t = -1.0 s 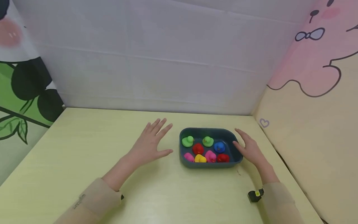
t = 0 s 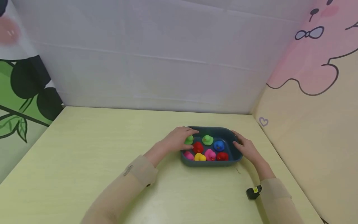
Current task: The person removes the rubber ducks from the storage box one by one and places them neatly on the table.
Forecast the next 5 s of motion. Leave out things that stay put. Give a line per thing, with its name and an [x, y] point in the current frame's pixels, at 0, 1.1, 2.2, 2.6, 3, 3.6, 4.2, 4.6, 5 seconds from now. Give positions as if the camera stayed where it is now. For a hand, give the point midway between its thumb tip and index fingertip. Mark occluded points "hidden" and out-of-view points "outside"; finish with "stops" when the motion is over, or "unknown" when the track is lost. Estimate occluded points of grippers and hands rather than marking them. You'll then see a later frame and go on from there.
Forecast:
green rubber duck: [189, 141] [189, 143] [191, 141] [186, 135] [177, 129] [167, 124] [161, 126] stops
left hand: [191, 140] [186, 140] [188, 139] [183, 134] [174, 127] [164, 123] [157, 125] stops

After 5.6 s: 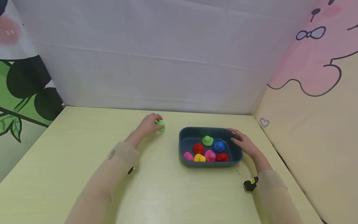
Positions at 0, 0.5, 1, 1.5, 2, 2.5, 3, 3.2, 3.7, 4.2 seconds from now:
left hand: [158, 123] [158, 124] [157, 123] [156, 122] [158, 119] [170, 124] [183, 130] [188, 135] [196, 143] [197, 147]

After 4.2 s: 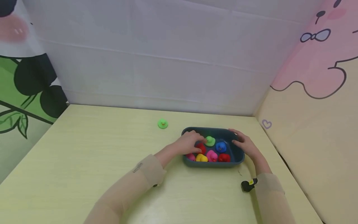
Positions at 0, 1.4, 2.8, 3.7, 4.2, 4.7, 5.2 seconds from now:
red rubber duck: [201, 149] [199, 144] [161, 119] [153, 116] [151, 118] [150, 121] [151, 123]
left hand: [198, 147] [196, 143] [156, 118] [149, 115] [147, 117] [146, 120] [147, 120]

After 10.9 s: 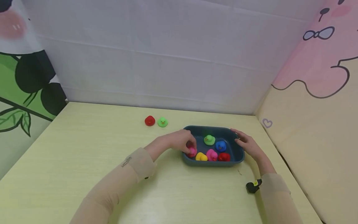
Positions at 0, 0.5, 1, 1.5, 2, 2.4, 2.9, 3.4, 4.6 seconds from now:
pink rubber duck: [192, 152] [194, 146] [192, 143] [187, 138] [179, 133] [171, 129] [159, 126] [146, 121] [135, 119]
left hand: [189, 151] [190, 147] [188, 144] [182, 140] [173, 136] [164, 133] [152, 130] [140, 124] [131, 120]

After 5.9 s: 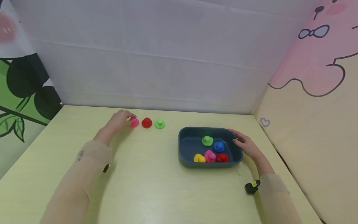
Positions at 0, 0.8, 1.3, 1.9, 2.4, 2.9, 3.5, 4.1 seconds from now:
left hand: [130, 120] [131, 117] [133, 115] [141, 114] [155, 117] [173, 125] [188, 137] [197, 147]

